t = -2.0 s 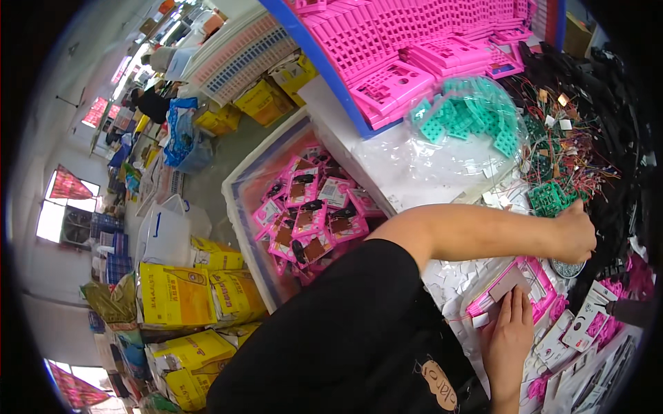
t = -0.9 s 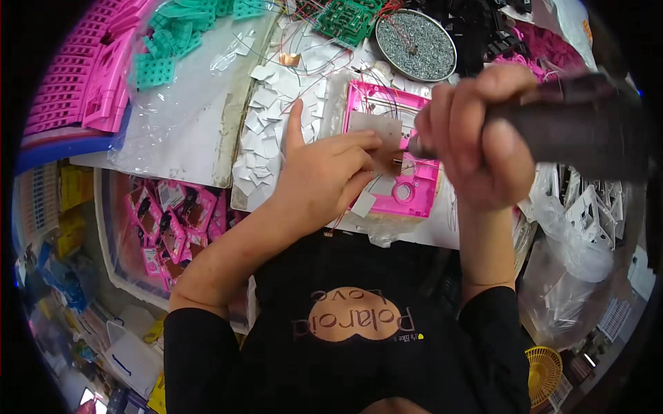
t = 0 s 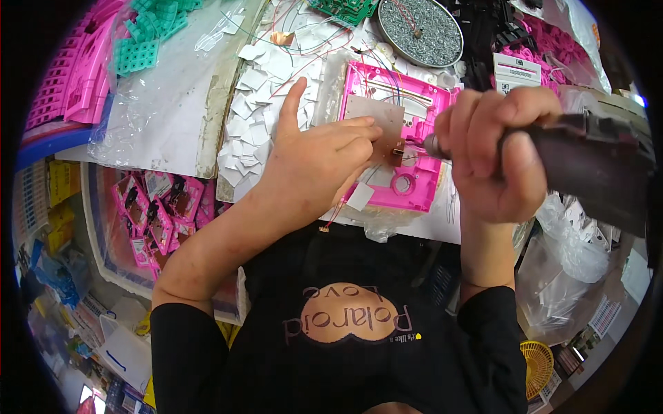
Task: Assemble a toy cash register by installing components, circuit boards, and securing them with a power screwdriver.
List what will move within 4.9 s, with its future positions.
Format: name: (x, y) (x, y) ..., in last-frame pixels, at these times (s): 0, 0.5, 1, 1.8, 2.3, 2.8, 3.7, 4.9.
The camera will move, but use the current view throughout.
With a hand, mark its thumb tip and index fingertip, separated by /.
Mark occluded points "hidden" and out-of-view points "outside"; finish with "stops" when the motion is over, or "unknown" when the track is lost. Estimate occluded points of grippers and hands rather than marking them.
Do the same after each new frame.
dark power screwdriver: (554, 166) (540, 126) (562, 181) (532, 187) (527, 183) (549, 182) (512, 84) hidden
wired copper foil tab: (360, 197) (360, 197) (360, 197) (360, 197) (360, 197) (360, 197) (360, 197) (357, 166)
left hand: (360, 161)/(359, 156) (361, 162)/(357, 158) (383, 154)/(384, 148) (410, 21)/(402, 26) (415, 40)/(405, 41) (352, 157)/(357, 152) (359, 196)/(352, 165) (338, 176)/(342, 168)
right hand: (494, 144)/(493, 104) (437, 99)/(444, 90) (564, 193)/(538, 129) (459, 177)/(448, 130) (414, 190)/(422, 144) (533, 222)/(496, 133) (356, 83)/(371, 70) (369, 167)/(372, 158)

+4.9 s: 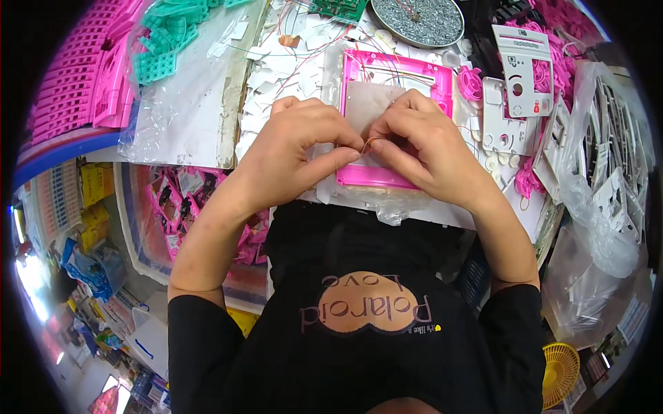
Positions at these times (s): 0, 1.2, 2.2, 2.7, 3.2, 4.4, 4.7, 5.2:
left hand: (347, 158)/(350, 150) (351, 152)/(348, 148) (358, 153)/(356, 149) (366, 147)/(361, 145) (357, 153)/(363, 146) (367, 111)/(372, 113) (393, 157)/(399, 146) (345, 196)/(363, 158)
right hand: (376, 148)/(380, 140) (379, 147)/(384, 139) (380, 158)/(382, 147) (382, 172)/(375, 156) (383, 175)/(375, 159) (396, 188)/(379, 151) (421, 160)/(422, 134) (430, 164)/(423, 150)

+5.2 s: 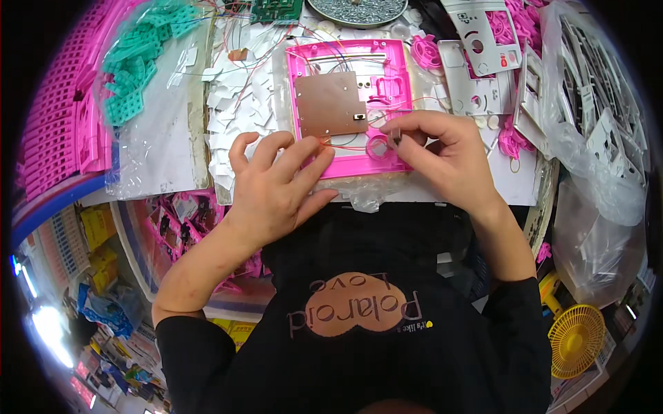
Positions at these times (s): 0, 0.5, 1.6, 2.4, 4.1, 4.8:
small switch on red wires: (395, 138) (404, 165) stops
left hand: (321, 193)/(328, 152) (322, 196)/(332, 157) (373, 210)/(396, 168) (334, 143)/(346, 122) (318, 42)/(308, 32) (299, 58)/(281, 69)
right hand: (396, 143)/(387, 130) (405, 173)/(393, 156) (409, 172)/(401, 155) (364, 77)/(373, 75) (369, 50)/(349, 30) (359, 64)/(362, 57)

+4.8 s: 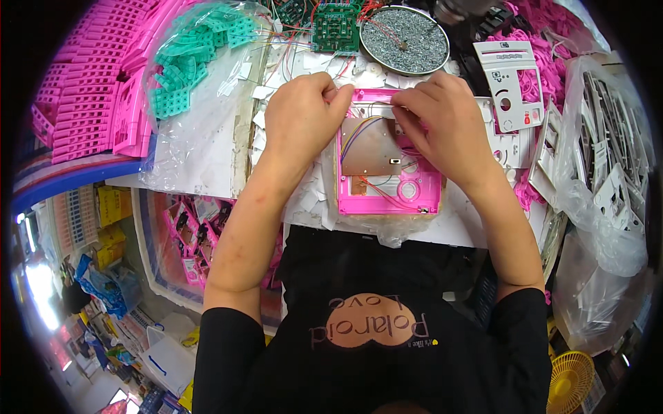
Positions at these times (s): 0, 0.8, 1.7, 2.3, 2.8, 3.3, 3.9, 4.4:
left hand: (346, 95)/(327, 101) (386, 111)/(387, 106) (396, 125)/(393, 122) (396, 132)/(394, 127) (392, 125)/(390, 113) (394, 117)/(394, 113) (400, 119)/(400, 112) (364, 65)/(362, 56)
right hand: (399, 112)/(403, 106) (414, 156)/(413, 153) (412, 162)/(415, 155) (416, 156)/(419, 148) (411, 131)/(414, 123) (415, 156)/(409, 138) (408, 152)/(402, 129) (410, 169)/(404, 130)

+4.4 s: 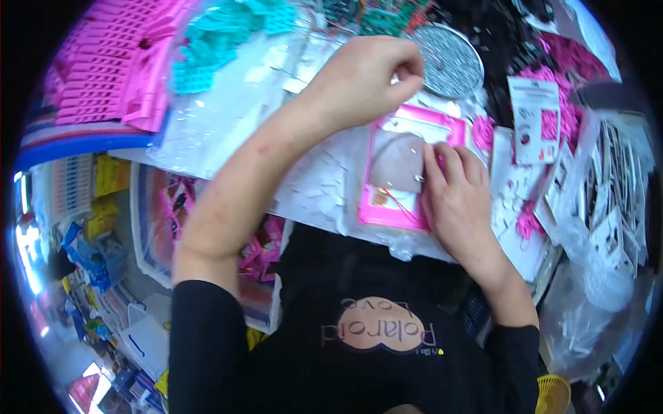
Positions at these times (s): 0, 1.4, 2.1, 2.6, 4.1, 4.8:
left hand: (407, 78)/(406, 69) (409, 125)/(412, 121) (399, 121)/(400, 118) (382, 116)/(381, 114) (382, 120)/(384, 114) (381, 141)/(388, 132)
right hand: (430, 185)/(431, 147) (435, 142)/(428, 109) (501, 64)/(509, 47) (424, 171)/(424, 136) (429, 187)/(425, 135) (430, 187)/(423, 146)

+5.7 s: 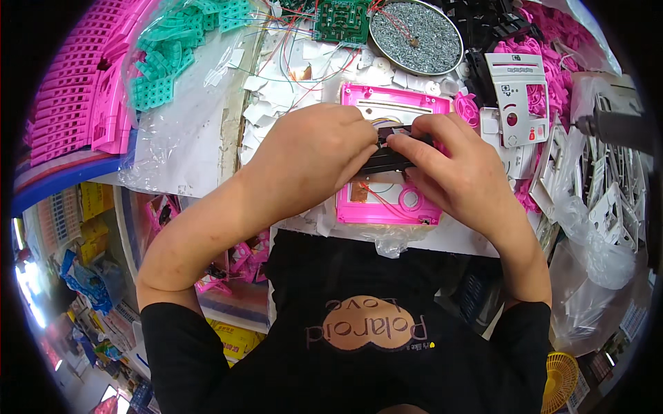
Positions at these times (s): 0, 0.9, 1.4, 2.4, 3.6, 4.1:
left hand: (364, 150)/(367, 138) (372, 141)/(366, 134) (373, 139)/(362, 135) (383, 131)/(370, 131) (382, 139)/(372, 134) (381, 138)/(370, 138)
right hand: (418, 169)/(399, 142) (416, 166)/(397, 132) (417, 174)/(397, 141) (408, 172)/(401, 146) (410, 170)/(402, 138) (416, 169)/(410, 151)

